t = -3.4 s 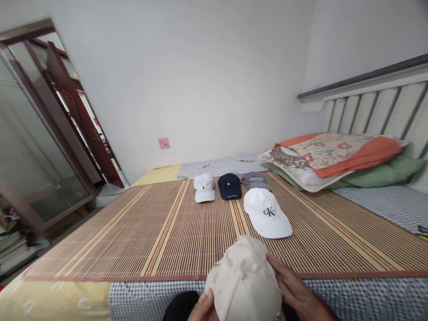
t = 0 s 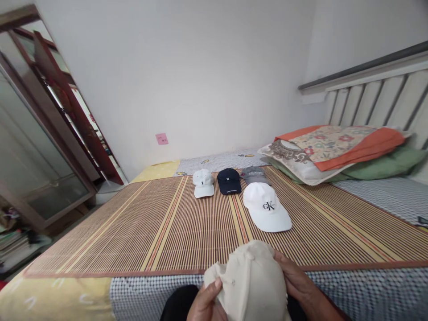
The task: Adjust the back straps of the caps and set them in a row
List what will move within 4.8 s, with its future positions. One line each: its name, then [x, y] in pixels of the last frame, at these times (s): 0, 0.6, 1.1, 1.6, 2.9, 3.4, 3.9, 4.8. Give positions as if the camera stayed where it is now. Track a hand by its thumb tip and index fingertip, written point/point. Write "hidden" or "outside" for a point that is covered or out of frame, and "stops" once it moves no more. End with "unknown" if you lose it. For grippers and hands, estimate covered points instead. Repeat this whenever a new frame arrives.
beige baseball cap: [249, 281] [251, 282] [251, 281] [245, 279] [239, 268] [238, 257] [237, 242] [220, 230]
left hand: [220, 278]/[229, 271] [219, 280]/[229, 272] [220, 278]/[233, 274] [217, 274]/[233, 269] [208, 255]/[214, 243] [210, 235]/[215, 231] [216, 210]/[217, 206] [198, 215]/[202, 207]
right hand: [270, 265]/[256, 240] [270, 265]/[255, 241] [267, 261]/[253, 239] [265, 256]/[255, 249] [263, 241]/[252, 241] [263, 237]/[253, 236] unknown

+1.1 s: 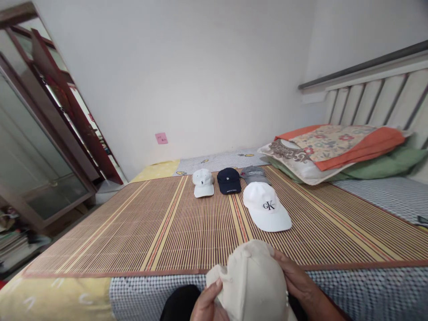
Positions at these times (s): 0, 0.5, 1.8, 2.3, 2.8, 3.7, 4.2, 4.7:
beige baseball cap: [251, 281] [246, 278] [240, 268] [238, 256] [237, 242] [220, 229] [225, 231] [227, 227]
left hand: [220, 278]/[233, 274] [218, 274]/[233, 269] [208, 255]/[215, 243] [210, 234]/[215, 230] [216, 210]/[217, 206] [198, 215]/[202, 207] [206, 219]/[210, 215] [207, 216]/[211, 211]
right hand: [268, 261]/[253, 239] [265, 256]/[255, 249] [264, 240]/[252, 240] [264, 237]/[253, 235] unknown

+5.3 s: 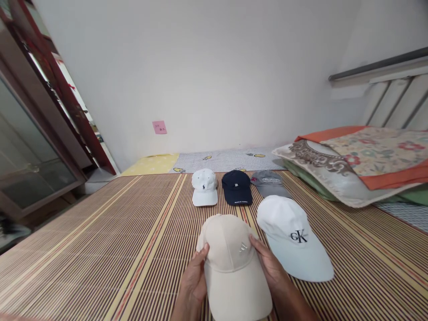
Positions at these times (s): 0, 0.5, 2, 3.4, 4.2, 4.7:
beige baseball cap: [233, 266] [235, 259] [229, 263] [225, 264] [220, 256] [218, 246]
left hand: [210, 244]/[213, 239] [209, 243]/[213, 234] [207, 243]/[216, 239] [201, 239]/[208, 233] [193, 237]/[193, 228] [189, 238]/[188, 227]
right hand: [246, 234]/[234, 226] [248, 227]/[235, 222] [242, 233]/[231, 226] [245, 234]/[238, 231] [244, 234]/[240, 238] [252, 229]/[245, 225]

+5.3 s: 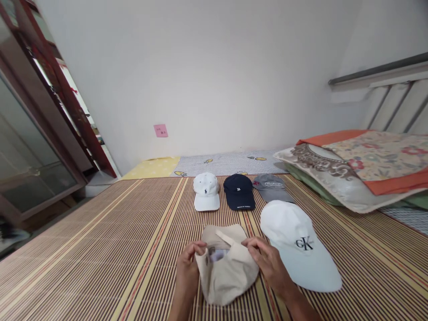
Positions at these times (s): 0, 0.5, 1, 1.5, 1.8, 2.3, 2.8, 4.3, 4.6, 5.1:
beige baseball cap: [226, 265] [224, 261] [224, 260] [228, 258] [228, 259] [230, 258] [231, 259] [238, 262] stops
left hand: [204, 251]/[203, 259] [200, 254]/[206, 260] [198, 254]/[203, 256] [213, 252]/[209, 258] [211, 255]/[213, 253] [210, 252]/[215, 254] [207, 250]/[210, 248] [218, 254]/[217, 261] [215, 253]/[215, 259] [221, 261]/[222, 265]
right hand: [249, 245]/[248, 254] [243, 252]/[239, 250] [240, 256]/[236, 251] [244, 254]/[243, 248] [244, 258]/[244, 256] [251, 252]/[251, 255] [248, 252]/[250, 257] [274, 244]/[270, 246] [269, 244]/[267, 246] [252, 249]/[246, 247]

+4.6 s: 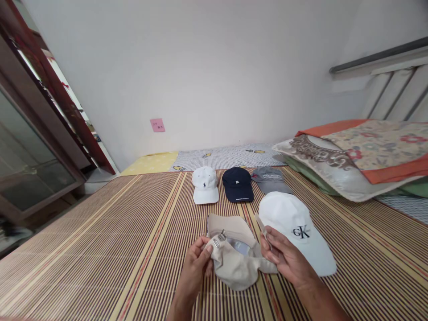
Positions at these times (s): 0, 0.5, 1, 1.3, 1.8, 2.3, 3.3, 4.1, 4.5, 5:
beige baseball cap: [236, 253] [236, 255] [236, 266] [237, 266] [237, 267] stops
left hand: [213, 243]/[213, 249] [219, 252]/[221, 255] [215, 256]/[216, 261] [213, 252]/[215, 256] [215, 255]/[217, 258] [216, 257]/[217, 260] [218, 257]/[217, 267] [222, 262]/[221, 275] [228, 264]/[222, 278] [218, 257]/[216, 273]
right hand: [266, 234]/[264, 236] [250, 239]/[244, 237] [244, 250]/[240, 257] [243, 248]/[240, 255] [237, 255]/[237, 264] [236, 256]/[235, 266] [237, 261]/[235, 266] [237, 265]/[239, 275] [234, 267]/[233, 274] [243, 260]/[238, 259]

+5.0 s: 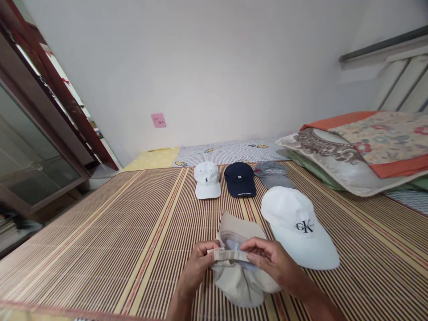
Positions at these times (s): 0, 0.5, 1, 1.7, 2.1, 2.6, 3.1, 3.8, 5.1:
beige baseball cap: [241, 262] [241, 264] [240, 258] [241, 266] [238, 259] [237, 259] [238, 260] [231, 261] [235, 246]
left hand: [220, 250]/[218, 266] [229, 259]/[221, 272] [224, 254]/[220, 258] [220, 247]/[216, 263] [213, 239]/[216, 252] [206, 232]/[213, 242] [207, 233]/[213, 239] [213, 264]/[221, 254] [227, 244]/[223, 245]
right hand: [245, 253]/[240, 253] [236, 261]/[234, 265] [257, 279]/[240, 263] [250, 237]/[248, 249] [262, 229]/[257, 234] [262, 229]/[250, 236] [263, 227]/[249, 231] [240, 235]/[234, 229] [250, 240]/[243, 240]

